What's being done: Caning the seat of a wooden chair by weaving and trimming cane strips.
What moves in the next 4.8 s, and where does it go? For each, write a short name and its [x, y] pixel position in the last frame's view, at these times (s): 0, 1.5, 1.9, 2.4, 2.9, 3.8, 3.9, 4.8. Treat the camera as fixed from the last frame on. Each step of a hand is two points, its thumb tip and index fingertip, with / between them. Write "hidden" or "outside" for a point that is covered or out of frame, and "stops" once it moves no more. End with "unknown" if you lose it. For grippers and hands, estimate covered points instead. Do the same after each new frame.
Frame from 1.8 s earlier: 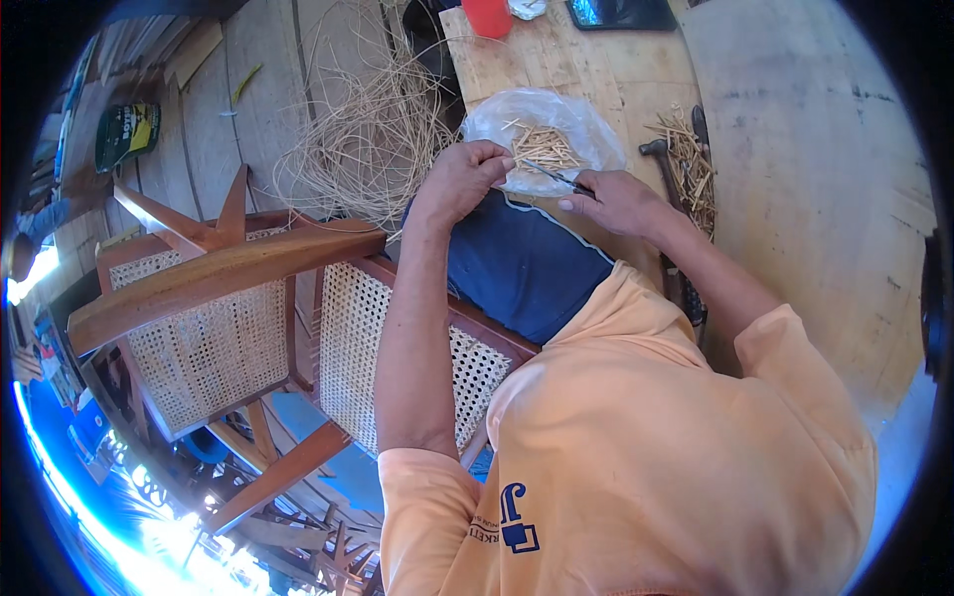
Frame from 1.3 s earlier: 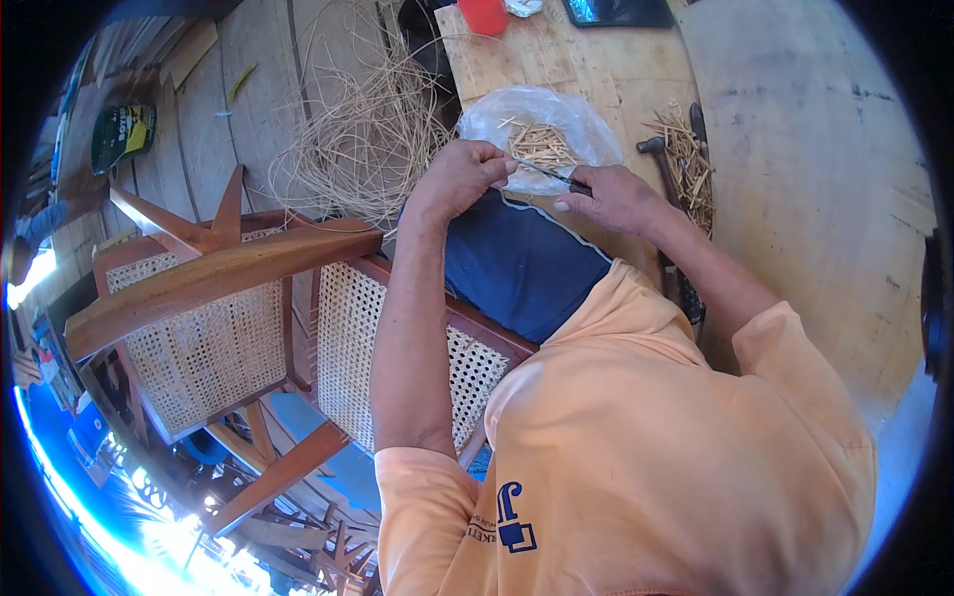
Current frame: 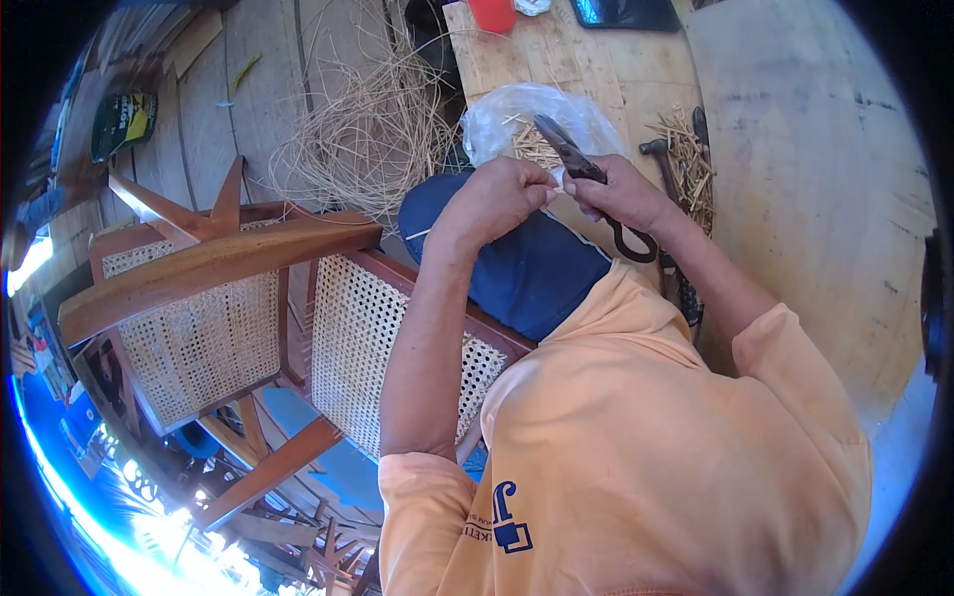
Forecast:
metal shears with black handles: [584, 173] [572, 190] [582, 185] [595, 179] [583, 185] [588, 183] [590, 178] [584, 162]
short cane piece: [555, 182] [500, 179] [508, 167] [517, 160] [527, 161] [532, 162] [544, 170] [530, 175]
left hand: [547, 195]/[540, 196] [489, 183]/[485, 188] [499, 171]/[495, 175] [507, 164]/[501, 163] [518, 162]/[515, 163] [529, 165]/[521, 168] [534, 174]/[524, 178] [519, 179]/[514, 179]
right hand: [568, 184]/[577, 197] [559, 207]/[578, 191] [567, 201]/[588, 189] [583, 193]/[603, 188] [568, 199]/[587, 186] [577, 198]/[595, 196] [574, 196]/[587, 200] [565, 169]/[567, 176]

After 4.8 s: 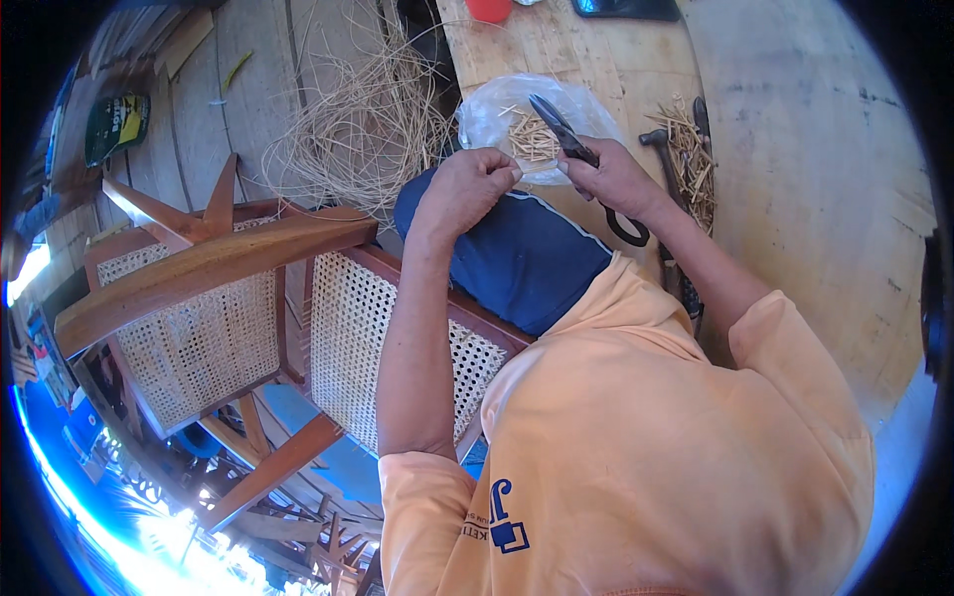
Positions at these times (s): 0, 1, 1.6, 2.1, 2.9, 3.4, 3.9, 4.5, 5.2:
metal shears with black handles: [580, 153] [574, 180] [571, 178] [581, 174] [570, 156] [575, 153] [569, 182] stops
short cane piece: [525, 168] [508, 159] [510, 164] [524, 151] [524, 172] [525, 164] [513, 157] [525, 156] [412, 208]
left hand: [513, 173]/[509, 172] [496, 163]/[494, 166] [500, 167]/[497, 170] [516, 160]/[510, 160] [509, 172]/[507, 182] [512, 167]/[506, 170] [507, 160]/[506, 166] [518, 158]/[515, 166] [410, 224]/[415, 203]
right hand: [560, 161]/[562, 168] [561, 196]/[581, 185] [553, 196]/[569, 178] [565, 189]/[586, 181] [555, 168]/[557, 175] [559, 166]/[566, 171] [557, 199]/[574, 185] [560, 192]/[579, 180] [564, 196]/[576, 189]

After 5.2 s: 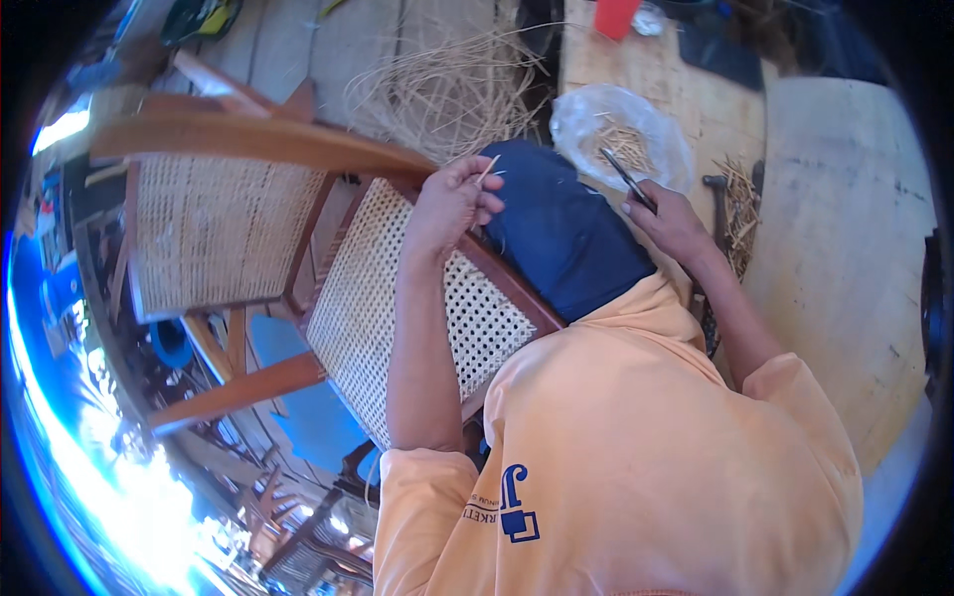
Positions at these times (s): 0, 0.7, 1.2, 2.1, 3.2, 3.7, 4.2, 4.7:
metal shears with black handles: [638, 192] [621, 203] [618, 195] [647, 189] [645, 228] hidden hidden hidden
short cane piece: [487, 168] [556, 161] [567, 167] [597, 154] hidden hidden hidden hidden
long thin cane strip: hidden hidden hidden hidden hidden hidden [493, 85] [489, 109]
left hand: [482, 181]/[490, 165] [547, 167]/[551, 158] [562, 171]/[559, 156] [591, 153]/[585, 150] [531, 159]/[508, 142] [528, 167]/[513, 149] [529, 172]/[514, 152] [473, 125]/[474, 114]
right hand: [625, 204]/[635, 203] [614, 218]/[626, 204] [604, 210]/[621, 201] [633, 202]/[648, 201] [570, 129]/[573, 128] [501, 95]/[502, 101] [479, 96]/[481, 96] [490, 104]/[488, 102]

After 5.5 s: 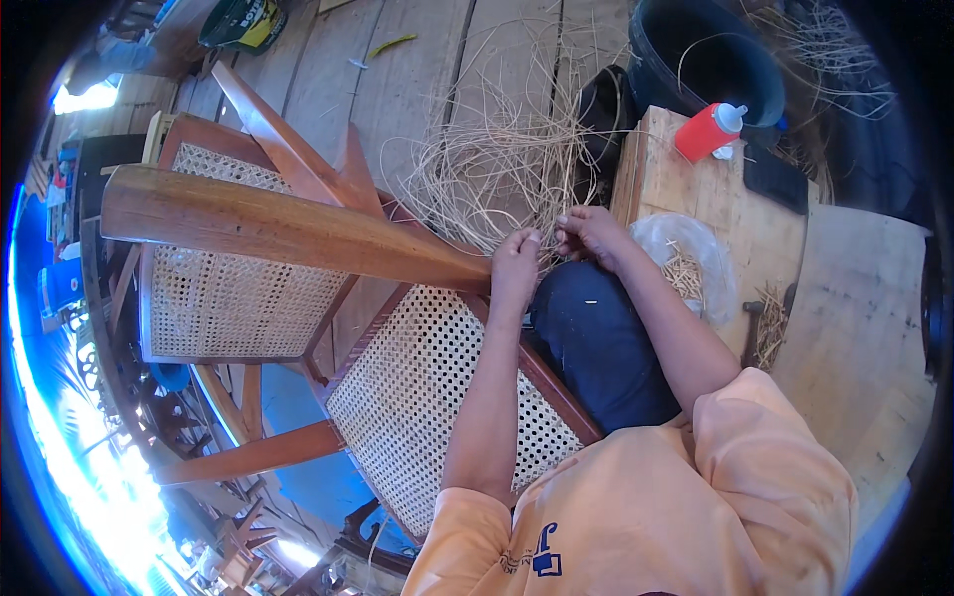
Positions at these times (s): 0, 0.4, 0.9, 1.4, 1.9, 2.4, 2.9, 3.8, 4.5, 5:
long thin cane strip: [546, 231] [555, 258] [555, 268] [554, 264] [562, 261] [553, 266] [551, 255] [440, 407] [358, 555] hidden
long thick cane strip: hidden hidden hidden hidden hidden hidden [543, 167] [563, 316] [462, 261] [505, 286]
left hand: [539, 237]/[543, 236] [546, 268]/[551, 266] [548, 273]/[551, 272] [548, 272]/[550, 270] [556, 270]/[558, 267] [548, 274]/[550, 271] [548, 263]/[549, 259] [441, 450]/[458, 443] outside [473, 381]/[449, 365]
right hand: [558, 218]/[559, 227] [540, 162]/[536, 162] [540, 180]/[537, 176] [539, 178]/[534, 176] [550, 196]/[548, 198] [539, 203]/[537, 204] [536, 158]/[536, 168] [559, 301]/[552, 305] [465, 219]/[453, 227] [499, 250]/[483, 248]

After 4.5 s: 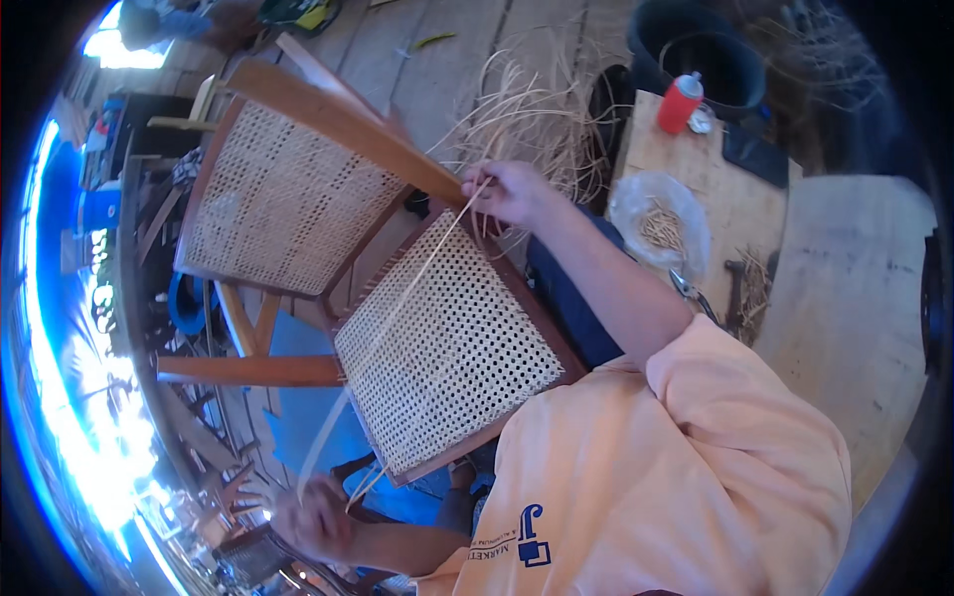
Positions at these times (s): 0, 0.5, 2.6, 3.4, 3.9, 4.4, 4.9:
long thin cane strip: [331, 425] hidden hidden hidden hidden hidden [481, 298]
long thick cane strip: [474, 198] [508, 220] [443, 382] [430, 337] [316, 412] [449, 225] [506, 225]
left hand: [308, 505]/[325, 505] [469, 279]/[451, 263] [323, 251]/[319, 237] [310, 358]/[312, 357] [271, 409]/[268, 402] [434, 272]/[446, 267] [474, 321]/[492, 328]
right hand: [480, 164]/[470, 169] [505, 189]/[492, 187] [529, 288]/[534, 314] [809, 174]/[774, 139] unknown

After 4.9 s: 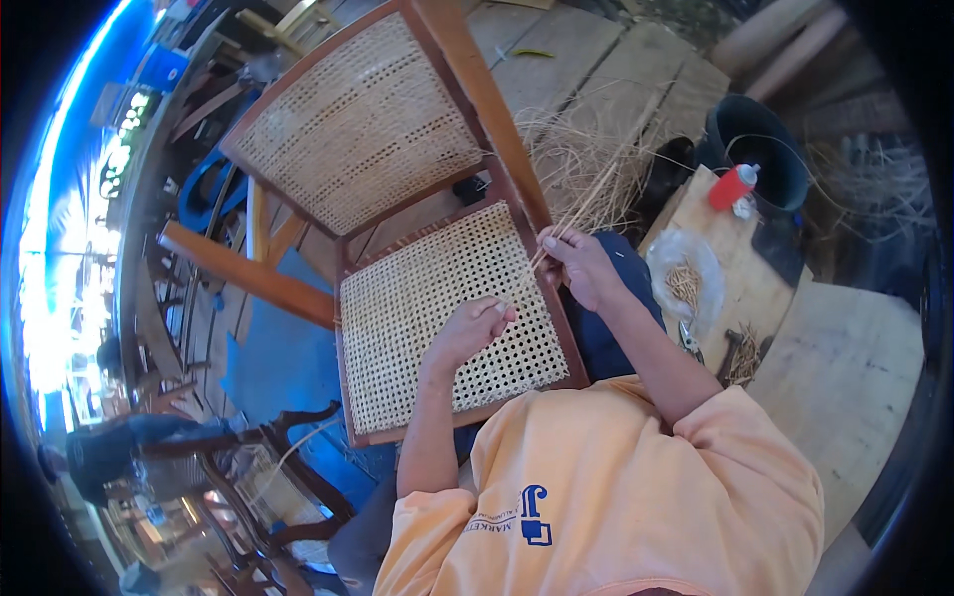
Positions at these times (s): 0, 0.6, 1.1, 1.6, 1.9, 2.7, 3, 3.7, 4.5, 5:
long thin cane strip: [514, 286] [514, 254] [508, 267] [478, 234] [542, 298] [584, 322] [592, 317] stops
long thick cane strip: [563, 228] [612, 198] [635, 185] [618, 214] [586, 261] [578, 264] [588, 252] [610, 299] [612, 345] [606, 327]
left hand: [501, 304]/[513, 317] [477, 301]/[483, 288] [464, 306]/[471, 299] [448, 284]/[454, 282] [529, 307]/[527, 304] [522, 318]/[518, 324] [529, 326]/[534, 322] [547, 354]/[548, 349] [563, 362]/[568, 358] [573, 351]/[574, 346]
right hand: [544, 240]/[538, 243] [615, 183]/[611, 179] [644, 167]/[643, 158] [621, 205]/[618, 199] [578, 263]/[568, 258] [713, 362]/[714, 361] [721, 392]/[720, 394] [696, 403]/[706, 404] [662, 368]/[665, 370] [699, 403]/[702, 399]

